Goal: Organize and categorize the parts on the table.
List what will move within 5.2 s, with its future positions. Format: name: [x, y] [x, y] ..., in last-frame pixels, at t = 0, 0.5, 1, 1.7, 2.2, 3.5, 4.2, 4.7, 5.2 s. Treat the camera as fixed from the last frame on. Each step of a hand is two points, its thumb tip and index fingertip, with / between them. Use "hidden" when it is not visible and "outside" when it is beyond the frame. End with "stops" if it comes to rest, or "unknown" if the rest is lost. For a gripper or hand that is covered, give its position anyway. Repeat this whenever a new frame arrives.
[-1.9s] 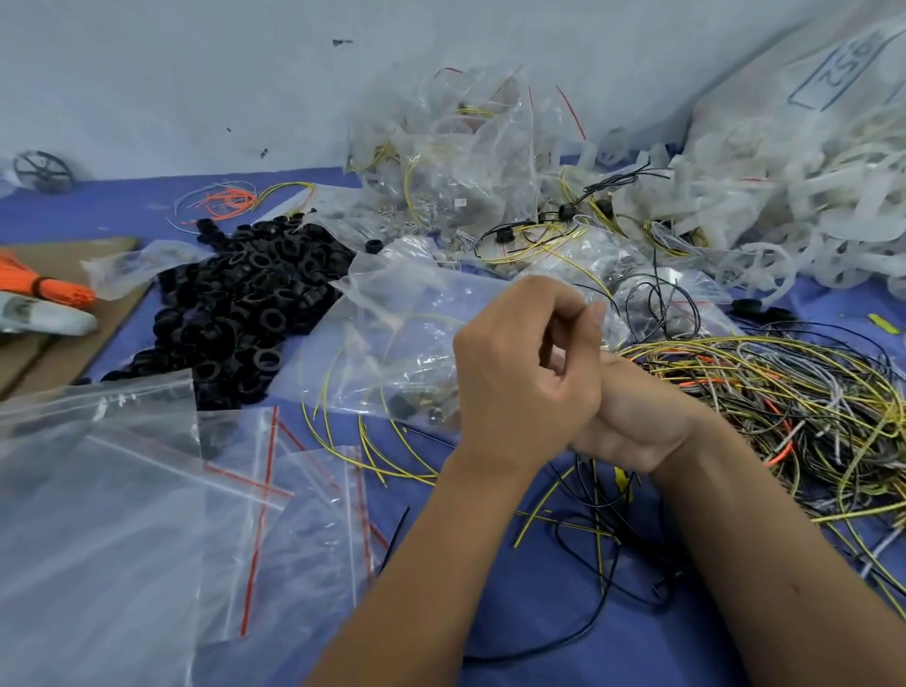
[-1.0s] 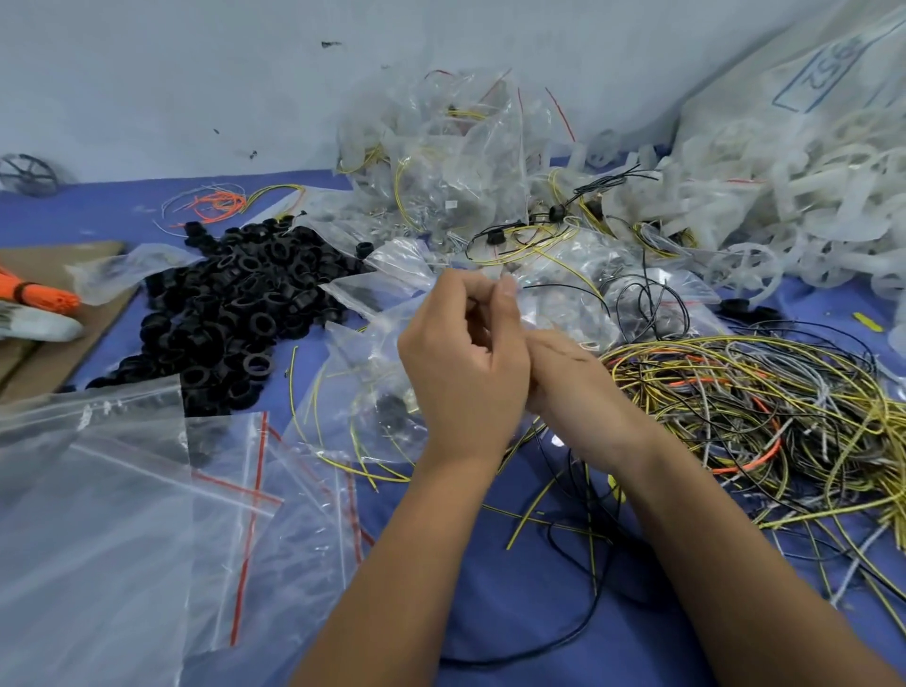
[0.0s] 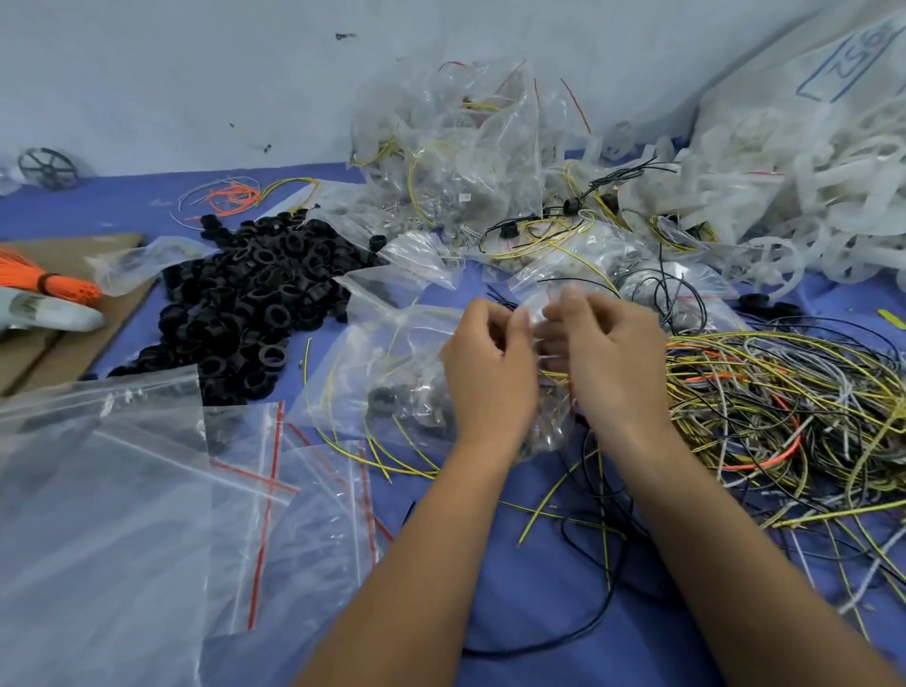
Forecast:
clear zip bag with parts: [411, 380] [435, 375] [439, 372] [429, 372] [409, 379] stops
gray wire coil: hidden hidden hidden [700, 227] [633, 252] [629, 264] [681, 245] [869, 239] [695, 255]
black wire coil: hidden hidden hidden [685, 293] [610, 325] [594, 337] [588, 348] [569, 332] [584, 327]
left hand: [515, 310]/[513, 333] [553, 315]/[547, 340] [557, 314]/[553, 340] [543, 312]/[538, 339] [486, 307]/[491, 330] [580, 344]/[571, 330] [566, 348]/[563, 342] [535, 335]/[537, 335] [545, 358]/[516, 326]
right hand: [571, 283]/[538, 318] [653, 245]/[641, 259] [690, 249]/[690, 231] [716, 222]/[708, 238] [656, 259]/[636, 269] [648, 267]/[649, 282] [685, 250]/[696, 249] [852, 257]/[853, 250] [706, 255]/[700, 255]

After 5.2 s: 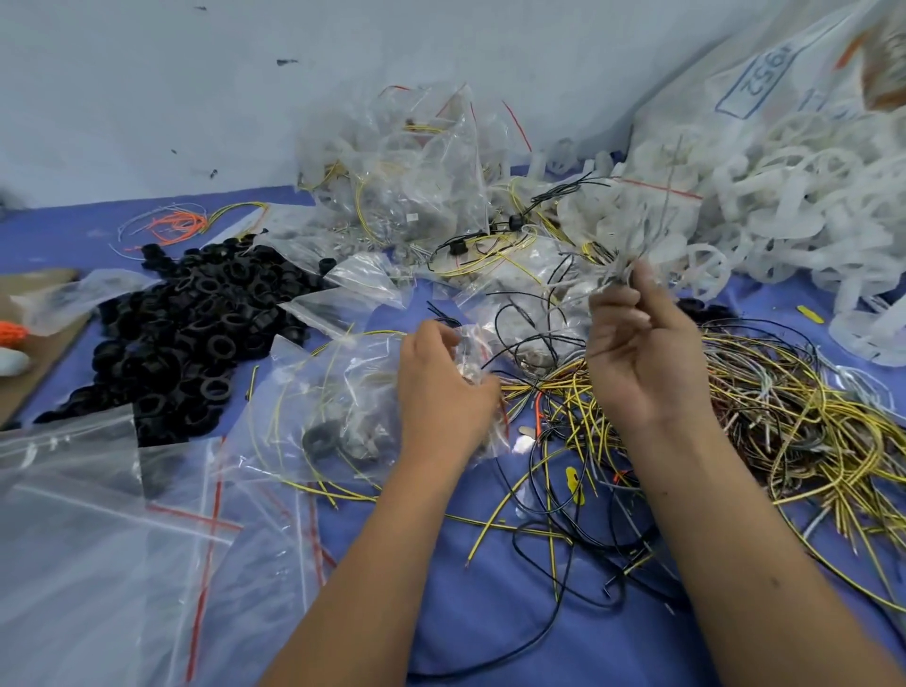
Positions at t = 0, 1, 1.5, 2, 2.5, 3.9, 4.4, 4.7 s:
clear zip bag with parts: [361, 404] [318, 413] [338, 412] [348, 406] [341, 410] stops
gray wire coil: [616, 269] [475, 369] [512, 341] [484, 359] [468, 358] [471, 341] [467, 342] [460, 339]
left hand: [492, 373]/[461, 343] [420, 314]/[404, 318] [452, 316]/[441, 323] [472, 344]/[475, 294] [459, 336]/[457, 325] [412, 334]/[396, 315] [419, 302]/[419, 306] [387, 317]/[386, 316]
right hand: [625, 268]/[619, 269] [486, 352]/[497, 364] [533, 324]/[542, 356] [496, 331]/[507, 363] [532, 286]/[497, 336] [500, 328]/[500, 317] [488, 337]/[479, 324] [493, 331]/[486, 312]

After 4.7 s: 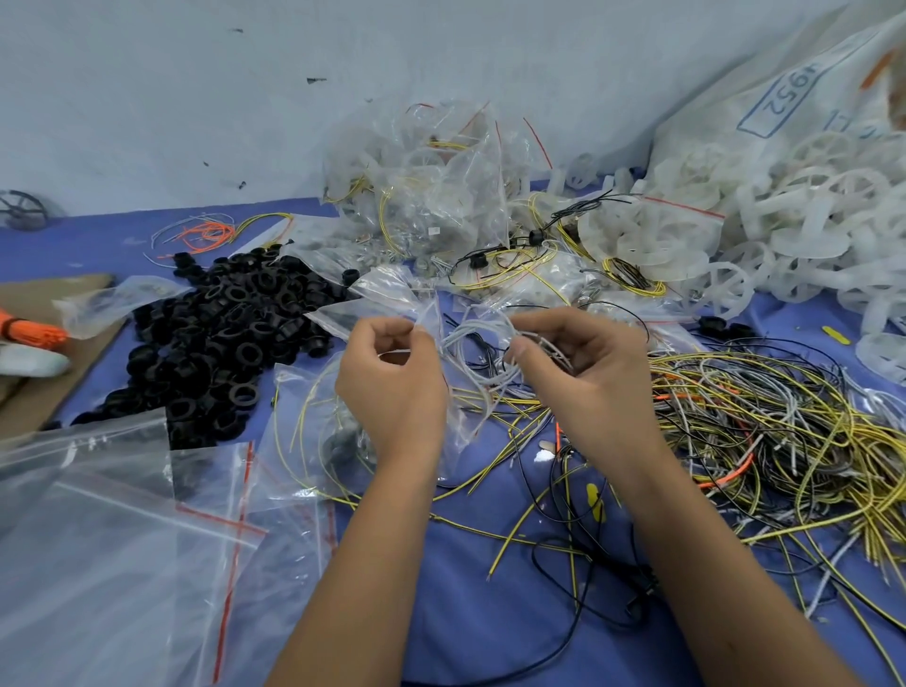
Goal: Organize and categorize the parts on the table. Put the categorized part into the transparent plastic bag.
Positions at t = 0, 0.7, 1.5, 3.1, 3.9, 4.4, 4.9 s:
clear zip bag with parts: [361, 422] [360, 423] [360, 418] [380, 402] [360, 414] [364, 413] [364, 399]
gray wire coil: [484, 353] [502, 343] [506, 347] hidden [339, 393] [336, 398] [328, 400]
left hand: [412, 329]/[411, 328] [414, 327]/[416, 327] [426, 324]/[432, 320] [467, 329]/[469, 323] [435, 351]/[437, 345] [432, 337]/[432, 330] [433, 339]/[420, 324]
right hand: [517, 346]/[511, 328] [536, 330]/[530, 317] [531, 336]/[525, 328] [455, 336]/[443, 348] [501, 389]/[525, 350] [534, 376]/[541, 355] [491, 329]/[484, 324]

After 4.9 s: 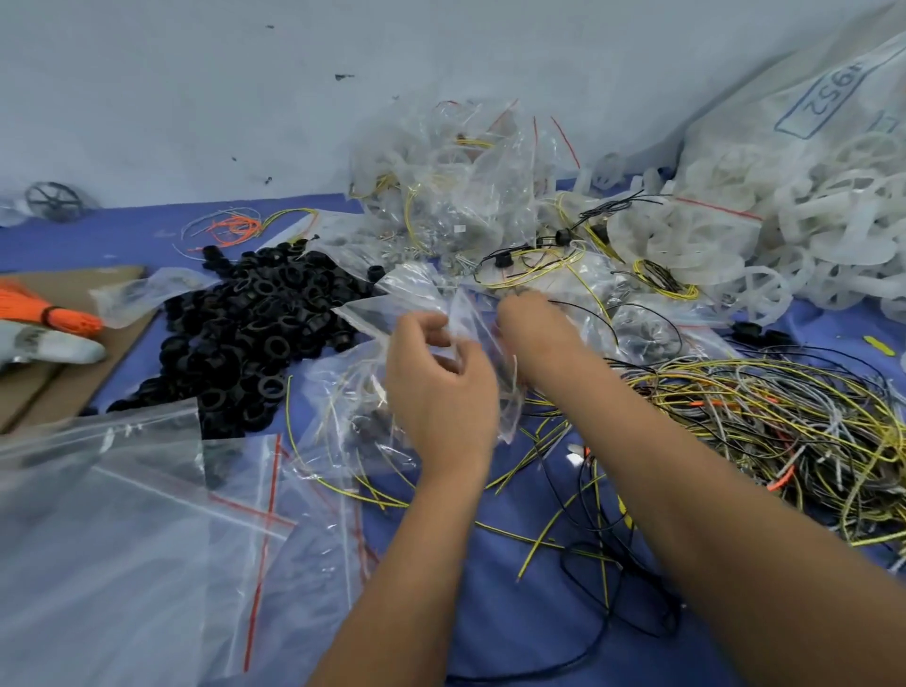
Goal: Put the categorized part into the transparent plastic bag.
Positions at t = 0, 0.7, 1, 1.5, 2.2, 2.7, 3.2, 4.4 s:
clear zip bag with parts: [389, 397] [399, 398] [395, 406] [421, 395] [395, 397] [395, 399] [410, 400] [422, 395]
gray wire coil: [354, 397] [367, 388] [367, 385] [397, 377] [365, 390] [360, 392] [382, 384] [388, 387]
black wire coil: [562, 356] [566, 320] [547, 357] [533, 353] [514, 348] [513, 343] [525, 364] [528, 393]
left hand: [460, 338]/[446, 322] [477, 349]/[474, 344] [471, 344]/[477, 342] [546, 344]/[548, 348] [478, 339]/[483, 328] [479, 336]/[489, 325] [517, 353]/[511, 337] [495, 351]/[501, 345]
right hand: [514, 329]/[506, 324] [586, 288]/[579, 285] [553, 331]/[550, 328] [547, 356]/[551, 368] [581, 299]/[557, 323] [539, 327]/[530, 309] [531, 358]/[525, 358] [565, 329]/[565, 334]

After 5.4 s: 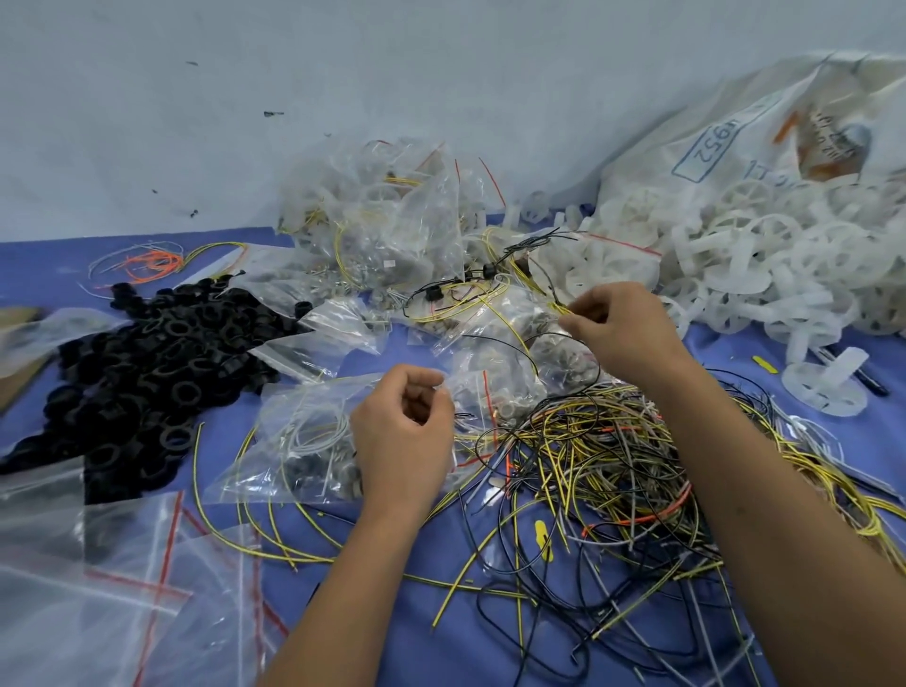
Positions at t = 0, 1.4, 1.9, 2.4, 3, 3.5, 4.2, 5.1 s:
clear zip bag with parts: [354, 439] [335, 439] [344, 443] [367, 445] [368, 447] [377, 452] [360, 451] [383, 445]
gray wire coil: [317, 428] [305, 431] [313, 436] [331, 438] [326, 441] [319, 445] [310, 452] [317, 446]
yellow wire coil: [569, 312] [472, 398] [397, 424] [404, 410] [385, 425] [386, 426] [362, 423] [390, 421]
left hand: [439, 392]/[445, 385] [431, 368]/[431, 368] [476, 393]/[480, 387] [498, 409]/[504, 393] [491, 398]/[496, 392] [316, 338]/[355, 356] [465, 371]/[459, 359] [517, 411]/[521, 405]
right hand: [556, 318]/[565, 320] [490, 376]/[480, 384] [472, 410]/[455, 410] [473, 411]/[472, 404] [475, 395]/[489, 426] [455, 433]/[428, 393] [467, 386]/[461, 378] [599, 344]/[569, 293]

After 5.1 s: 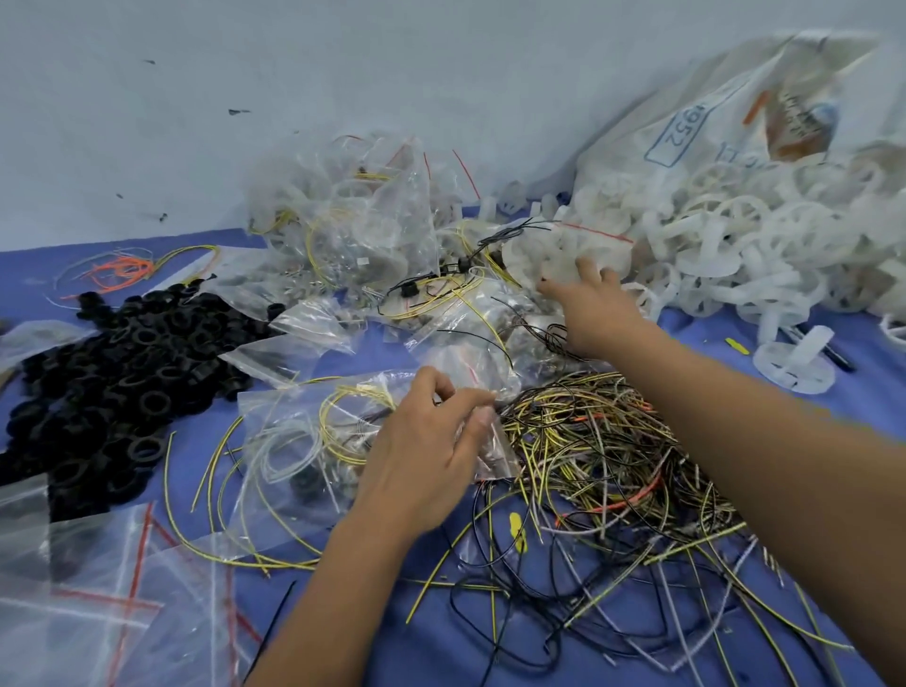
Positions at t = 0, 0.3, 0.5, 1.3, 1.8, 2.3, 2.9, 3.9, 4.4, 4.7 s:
clear zip bag with parts: [354, 446] [338, 451] [322, 456] [300, 457] [304, 452] [306, 455] [308, 457] [324, 444] [326, 449] [306, 456]
gray wire coil: [286, 450] [271, 461] [262, 459] [245, 463] [237, 477] [228, 470] [226, 483] [256, 449] [258, 454] hidden
yellow wire coil: [357, 422] [332, 425] [321, 427] [294, 435] [302, 437] [304, 455] [304, 473] [329, 462] [326, 461] hidden
white plastic reel: hidden [562, 297] [569, 296] [420, 374] [372, 393] [315, 415] [290, 441] [332, 425] [327, 424] [282, 433]
white plastic reel: hidden hidden hidden hidden hidden hidden hidden [588, 279] [570, 286] [444, 326]
left hand: [486, 405]/[493, 398] [457, 387]/[440, 419] [430, 389]/[414, 422] [380, 363]/[382, 365] [418, 367]/[415, 364] [407, 369]/[408, 367] [417, 373]/[414, 366] [459, 390]/[458, 392] [446, 390]/[446, 393] [386, 361]/[388, 365]
right hand: [573, 333]/[542, 284] [582, 316]/[554, 283] [568, 287]/[574, 266] [443, 370]/[446, 367] [417, 384]/[415, 372] [402, 397]/[381, 410] [419, 374]/[386, 376] [575, 329]/[583, 293] [584, 280]/[587, 266] [467, 319]/[461, 305]

